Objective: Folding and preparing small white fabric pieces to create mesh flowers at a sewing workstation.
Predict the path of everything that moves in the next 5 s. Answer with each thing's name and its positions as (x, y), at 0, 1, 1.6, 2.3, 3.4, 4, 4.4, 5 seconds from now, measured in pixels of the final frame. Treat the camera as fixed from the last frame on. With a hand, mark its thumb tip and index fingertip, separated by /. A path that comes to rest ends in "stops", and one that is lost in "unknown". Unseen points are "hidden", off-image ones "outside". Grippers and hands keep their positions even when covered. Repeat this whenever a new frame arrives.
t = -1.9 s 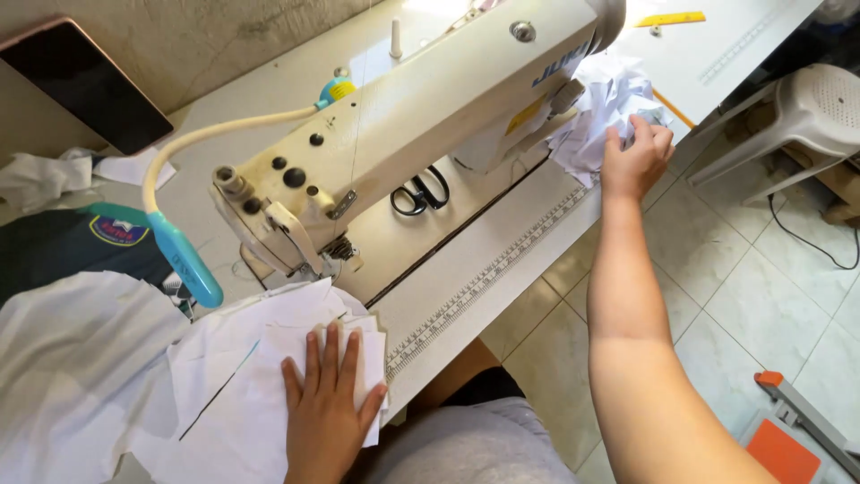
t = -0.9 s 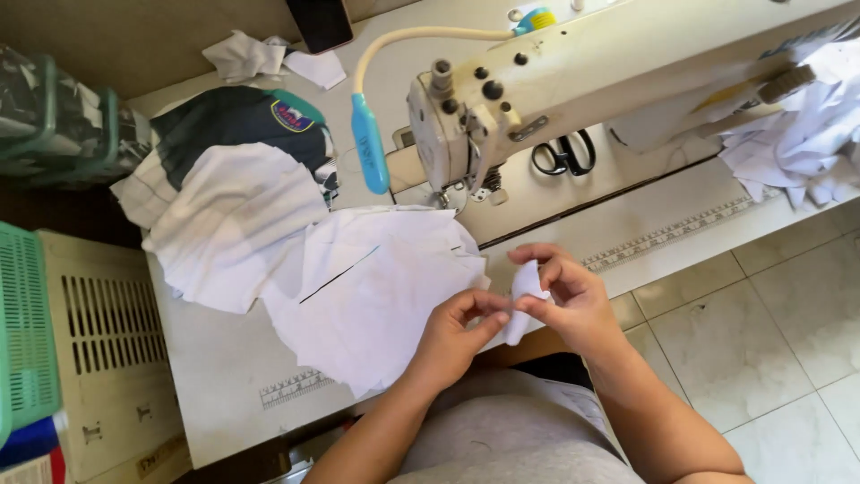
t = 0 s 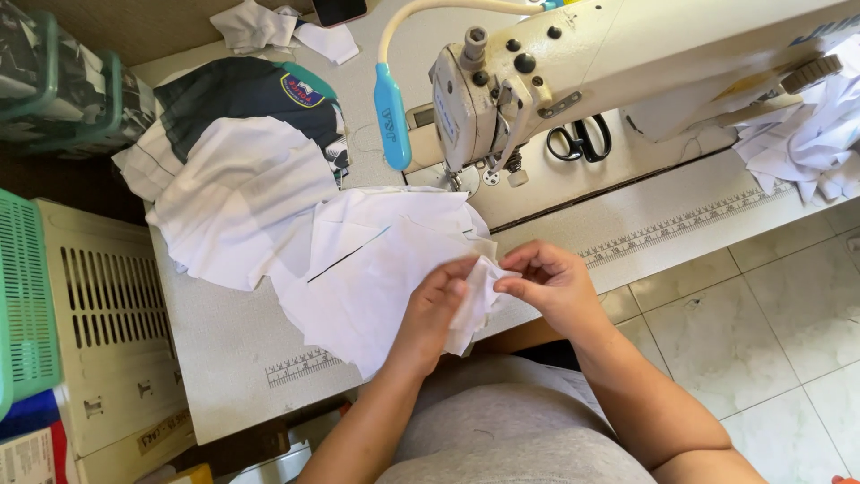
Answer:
small white fabric scrap: hidden hidden hidden hidden (520, 271) (441, 236) (442, 254) (458, 249)
left hand: (467, 277)/(482, 262) (471, 235)/(479, 221) (482, 267)/(491, 239) (491, 285)/(494, 234) (507, 275)/(496, 227) (403, 243)/(414, 232) (415, 279)/(427, 268) (460, 262)/(452, 236)
right hand: (494, 286)/(503, 264) (480, 304)/(487, 290) (483, 294)/(488, 282) (789, 154)/(784, 157) (524, 263)/(535, 247) (472, 206)/(466, 207) (476, 227)/(467, 230) (543, 216)/(524, 211)

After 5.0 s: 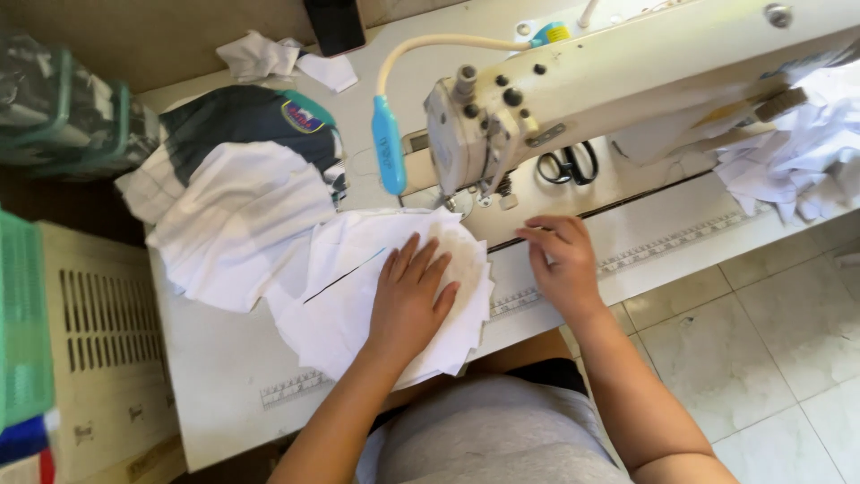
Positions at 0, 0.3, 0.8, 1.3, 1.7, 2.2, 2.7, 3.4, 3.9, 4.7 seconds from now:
small white fabric scrap: hidden hidden (836, 109) (717, 209) (487, 300) (408, 247) (434, 241) (452, 260) (457, 260) (442, 250)
left hand: (456, 282)/(448, 256) (473, 277)/(461, 227) (477, 279)/(469, 226) (487, 292)/(475, 234) (481, 304)/(478, 294) (394, 230)/(384, 244) (422, 243)/(423, 227) (435, 251)/(453, 248) (439, 252)/(437, 254) (399, 272)/(406, 268)
right hand: (536, 237)/(517, 232) (734, 181)/(730, 169) (828, 109)/(836, 100) (770, 187)/(771, 184) (503, 280)/(507, 277) (419, 219)/(423, 208) (435, 270)/(435, 262) (508, 258)/(505, 250) (483, 271)/(483, 261) (474, 247)/(478, 249)

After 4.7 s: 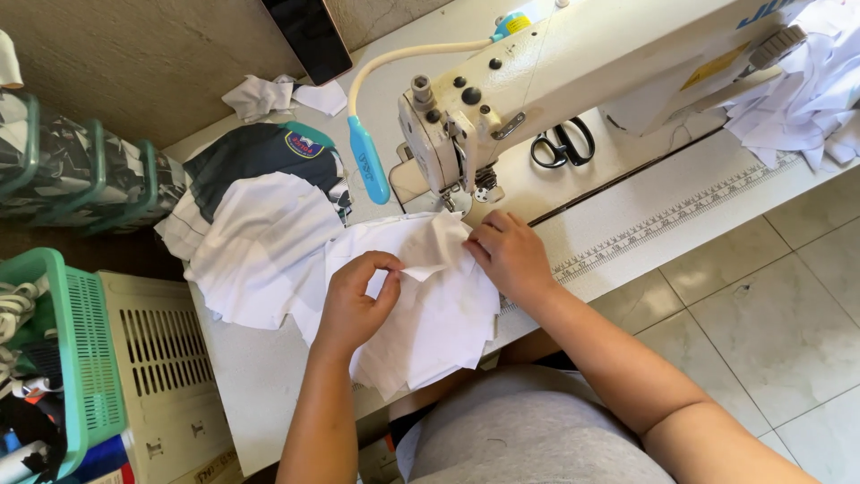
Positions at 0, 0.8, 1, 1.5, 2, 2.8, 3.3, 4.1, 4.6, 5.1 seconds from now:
small white fabric scrap: hidden hidden hidden hidden hidden hidden hidden hidden outside (655, 225)
left hand: (395, 274)/(401, 270) (403, 237)/(401, 224) (396, 231)/(406, 225) (406, 240)/(400, 216) (419, 255)/(407, 229) (401, 249)/(400, 231) (402, 253)/(396, 229) (462, 261)/(422, 218) (459, 264)/(423, 219) (525, 285)/(513, 226)
right hand: (472, 242)/(476, 243) (472, 254)/(464, 238) (474, 253)/(468, 239) (472, 254)/(466, 238) (472, 254)/(468, 239) (446, 266)/(447, 260) (440, 279)/(447, 270) outside outside (688, 183)/(676, 188)

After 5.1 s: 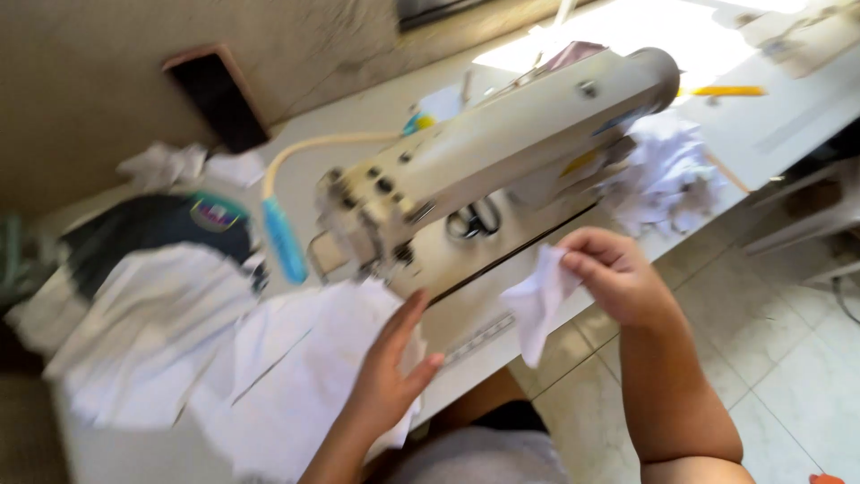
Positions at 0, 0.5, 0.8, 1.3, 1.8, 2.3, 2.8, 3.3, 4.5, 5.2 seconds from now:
small white fabric scrap: (540, 298) (336, 410) (282, 363) (267, 359) (275, 369) (275, 369) (275, 369) (275, 369) hidden hidden
round navy and white fabric panel: (150, 329) (150, 329) (150, 329) (150, 329) (150, 329) (174, 312) (168, 315) (163, 322) (306, 382) (318, 373)
left hand: (439, 354)/(425, 297) (335, 396)/(326, 360) (262, 345)/(258, 324) (243, 340)/(229, 316) (318, 357)/(302, 314) (93, 348)/(62, 339) (55, 343)/(44, 339) (68, 343)/(47, 350) (317, 437)/(333, 415) (379, 415)/(395, 395)
right hand: (566, 258)/(558, 261) (373, 362)/(365, 364) (312, 307)/(304, 302) (288, 298)/(273, 279) (325, 363)/(314, 343) (427, 346)/(411, 337) (398, 335)/(381, 335) (412, 331)/(396, 332) (378, 318)/(367, 326) (415, 306)/(410, 317)

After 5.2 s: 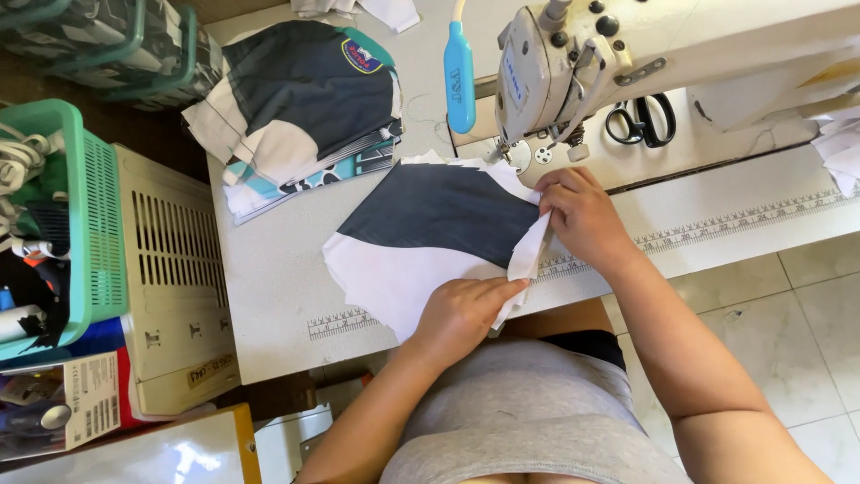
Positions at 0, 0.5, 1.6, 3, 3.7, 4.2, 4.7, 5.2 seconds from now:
round navy and white fabric panel: (435, 245) (432, 246) (438, 251) (441, 251) (456, 257) (454, 257) (485, 262) (481, 257)
left hand: (501, 295)/(525, 282) (515, 306)/(538, 293) (395, 193)/(376, 162) (417, 174)/(407, 172) (415, 136)/(419, 94) (445, 168)/(438, 159) (462, 232)/(446, 190) (513, 223)/(506, 177)
right hand: (554, 205)/(547, 214) (552, 239)/(530, 246) (458, 199)/(450, 176) (516, 240)/(530, 181) (546, 225)/(551, 200) (499, 201)/(507, 191) (553, 213)/(565, 181) (526, 190)/(522, 174)

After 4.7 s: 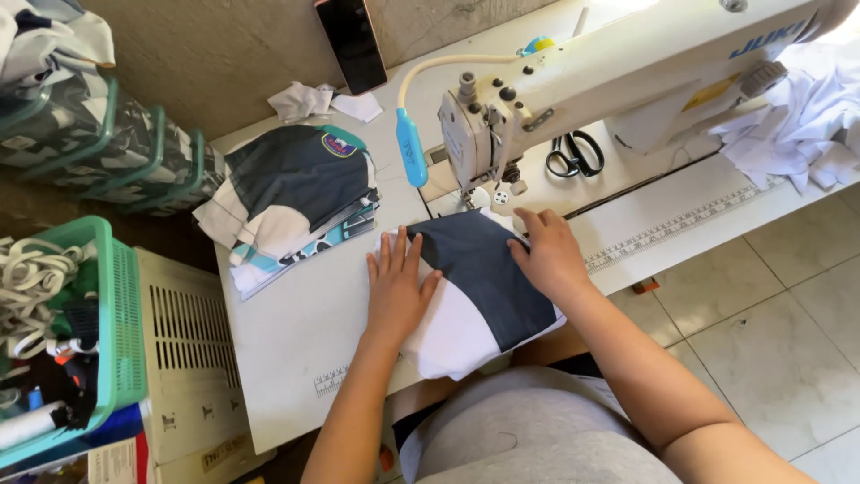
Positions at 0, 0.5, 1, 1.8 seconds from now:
left hand: (438, 270)/(419, 238) (482, 256)/(469, 219) stops
right hand: (514, 242)/(518, 213) (488, 227)/(482, 215) stops

